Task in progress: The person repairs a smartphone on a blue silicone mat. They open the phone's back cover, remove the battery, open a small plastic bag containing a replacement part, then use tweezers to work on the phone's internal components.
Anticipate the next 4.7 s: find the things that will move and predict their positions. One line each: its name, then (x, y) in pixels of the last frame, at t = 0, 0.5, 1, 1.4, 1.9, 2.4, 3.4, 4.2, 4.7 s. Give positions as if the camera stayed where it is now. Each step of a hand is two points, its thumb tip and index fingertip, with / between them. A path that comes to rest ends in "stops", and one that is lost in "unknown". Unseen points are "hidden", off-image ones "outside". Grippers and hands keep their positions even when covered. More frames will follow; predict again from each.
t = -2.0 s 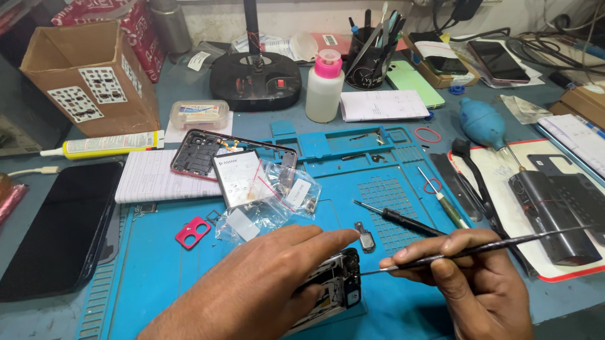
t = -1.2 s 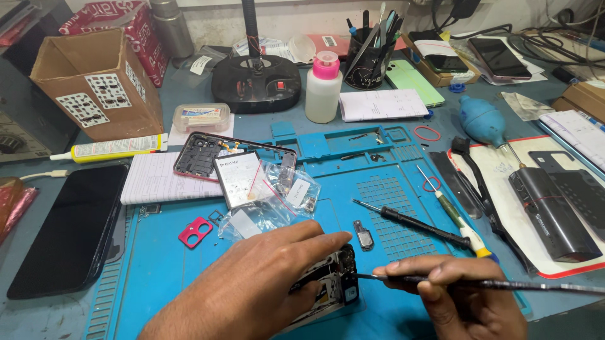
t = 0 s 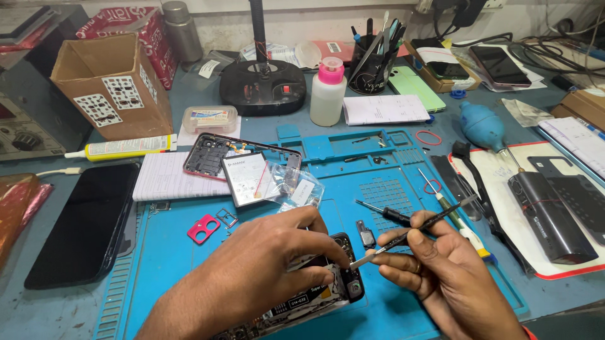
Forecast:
black-handled metal pry tool: (418, 229) (434, 230) (482, 247) (494, 254) (494, 263) (496, 275) (486, 265) (457, 235) (476, 235)
opened smartphone with exposed internals: (297, 297) (296, 300) (297, 298) (297, 287) (298, 287) (304, 290) (320, 295) (318, 287) (310, 285)
small black phone module with shiny lens: (354, 288) (355, 289) (356, 286) (358, 289) (359, 292) (369, 292) (376, 292) hidden hidden
left hand: (326, 285)/(342, 266) (331, 284)/(350, 272) (328, 282)/(348, 267) (320, 262)/(321, 246) (323, 262)/(316, 250) (333, 265)/(330, 240) (343, 276)/(363, 265) (330, 268)/(361, 264) (331, 255)/(347, 250)
right hand: (420, 233)/(413, 229) (429, 238)/(422, 228) (470, 251)/(463, 239) (488, 255)/(478, 239) (492, 263)/(485, 248) (501, 273)/(499, 258) (481, 253)/(482, 253) (453, 231)/(446, 232) (477, 229)/(468, 225)

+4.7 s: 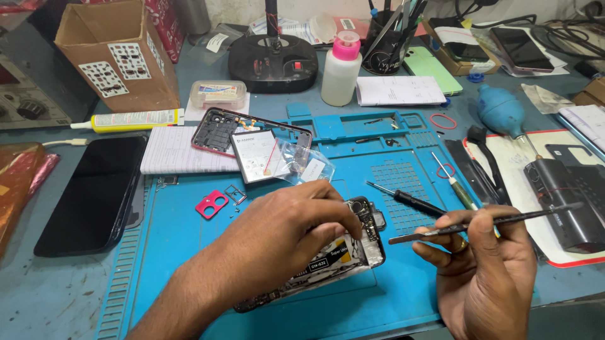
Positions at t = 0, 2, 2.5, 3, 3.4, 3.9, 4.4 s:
black-handled metal pry tool: (486, 223) (454, 206) (456, 207) (459, 203) (460, 202) (471, 197) (429, 250)
opened smartphone with exposed internals: (317, 264) (310, 276) stops
small black phone module with shiny lens: hidden hidden hidden (348, 316) (356, 300) (359, 291) (385, 267)
right hand: (487, 216)/(477, 212) (444, 215)/(430, 196) (447, 214)/(434, 196) (448, 213)/(436, 193) (449, 211)/(437, 193) (441, 230)/(431, 214) (394, 279)/(389, 257)

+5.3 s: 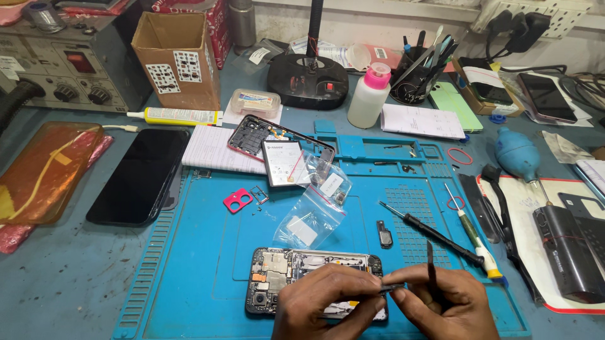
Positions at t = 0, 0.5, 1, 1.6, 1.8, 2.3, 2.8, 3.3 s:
black-handled metal pry tool: (432, 269) (443, 282) (429, 279) (435, 273) (439, 277) (438, 280) (438, 279) (485, 248)
small black phone module with shiny lens: (389, 288) (386, 296) (378, 296) (379, 290) (378, 291) (378, 292) (377, 290) (376, 280)
left hand: (379, 301)/(375, 285) (369, 300)/(374, 294) (369, 298)/(368, 294) (372, 304)/(369, 272) (371, 303)/(370, 272) (369, 303)/(370, 273) stops
right hand: (397, 299)/(395, 278) (397, 307)/(397, 277) (386, 317)/(390, 278) (386, 306)/(393, 275) (386, 307)/(392, 275) (386, 308)/(391, 275) (384, 306)/(391, 272) (484, 270)/(427, 242)

